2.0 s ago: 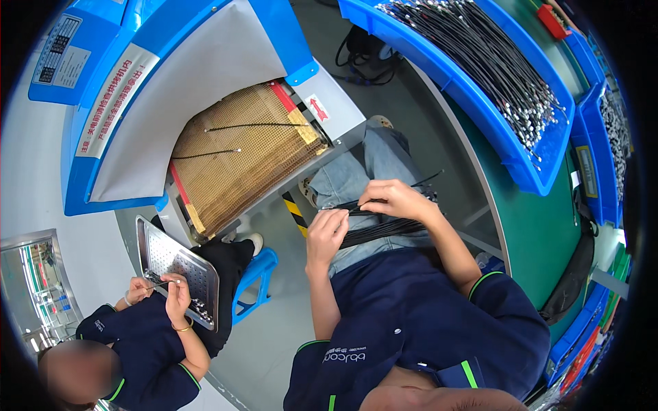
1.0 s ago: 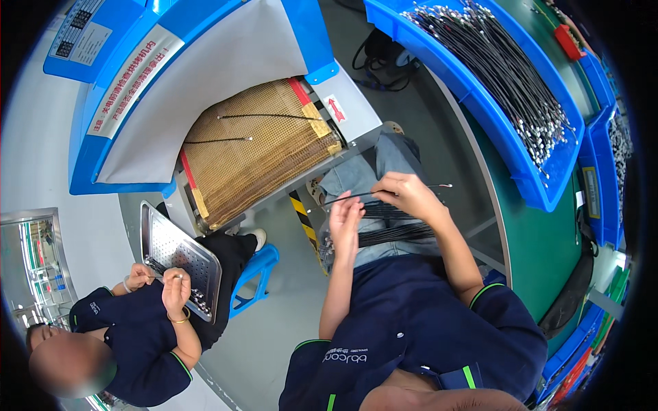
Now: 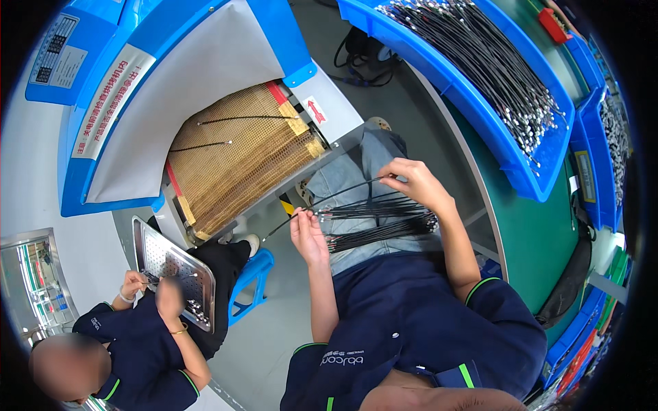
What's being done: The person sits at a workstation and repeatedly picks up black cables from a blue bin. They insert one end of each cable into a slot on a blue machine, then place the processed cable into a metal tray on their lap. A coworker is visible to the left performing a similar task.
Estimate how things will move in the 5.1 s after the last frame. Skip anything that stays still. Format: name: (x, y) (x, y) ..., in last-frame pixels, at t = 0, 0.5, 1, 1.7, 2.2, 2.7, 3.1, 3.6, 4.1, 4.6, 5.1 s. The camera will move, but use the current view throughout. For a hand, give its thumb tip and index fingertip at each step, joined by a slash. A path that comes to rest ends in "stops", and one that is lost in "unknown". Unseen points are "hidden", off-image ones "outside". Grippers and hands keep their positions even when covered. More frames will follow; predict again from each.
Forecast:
black cable with metal ends: (327, 199) (330, 199) (325, 200) (310, 189) (250, 151) (233, 127) (235, 126) (246, 117) stops
left hand: (298, 216)/(298, 208) (298, 217)/(297, 209) (300, 213)/(300, 206) (309, 201)/(310, 192) (283, 307)/(283, 314) outside (246, 407)/outside outside outside (291, 235)/(288, 235) (314, 235)/(311, 228)
right hand: (383, 182)/(384, 176) (385, 189)/(386, 183) (390, 187)/(392, 179) (360, 181)/(362, 173) (314, 150)/(319, 144) (284, 133)/(291, 129) (285, 132)/(292, 128) (363, 189)/(365, 184) (382, 212)/(382, 205) (380, 221)/(381, 214) (381, 211)/(380, 204)

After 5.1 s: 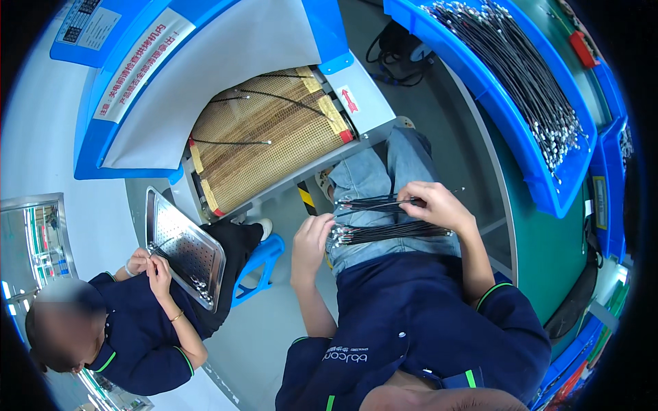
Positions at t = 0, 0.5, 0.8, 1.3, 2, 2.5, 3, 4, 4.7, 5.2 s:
black cable with metal ends: (396, 203) (387, 196) (382, 199) (382, 189) (394, 199) (398, 189) (424, 188) (429, 188) (429, 190) (401, 191)
left hand: (333, 224)/(332, 217) (316, 227)/(315, 222) (331, 226)/(329, 222) (334, 224)/(335, 218) (366, 230)/(368, 223) (359, 205)/(359, 197) (366, 209)/(360, 202) (367, 211)/(365, 205) (363, 212)/(364, 207) (339, 205)/(336, 200)
right hand: (404, 207)/(404, 200) (438, 186)/(434, 179) (423, 193)/(418, 185) (433, 182)/(432, 176) (439, 179)/(434, 174) (394, 195)/(387, 188) (384, 208)/(379, 200) (380, 210)/(377, 204) (384, 208)/(387, 203) (415, 195)/(410, 187)

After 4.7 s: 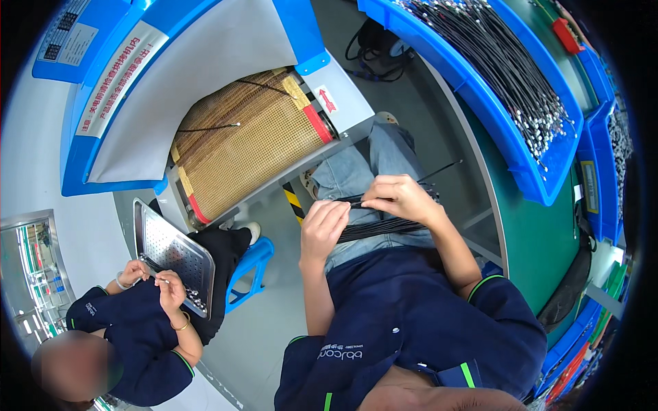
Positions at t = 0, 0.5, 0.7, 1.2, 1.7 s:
black cable with metal ends: (411, 185) (384, 188) (377, 184) (347, 193) (331, 194)
left hand: (346, 211)/(346, 206) (322, 205)/(318, 201) (316, 198)/(305, 189) (332, 197)/(333, 190) (305, 203)/(306, 197)
right hand: (367, 206)/(369, 200) (398, 190)/(393, 183) (396, 188)/(390, 180) (382, 191)/(382, 184) (398, 181)/(393, 172)

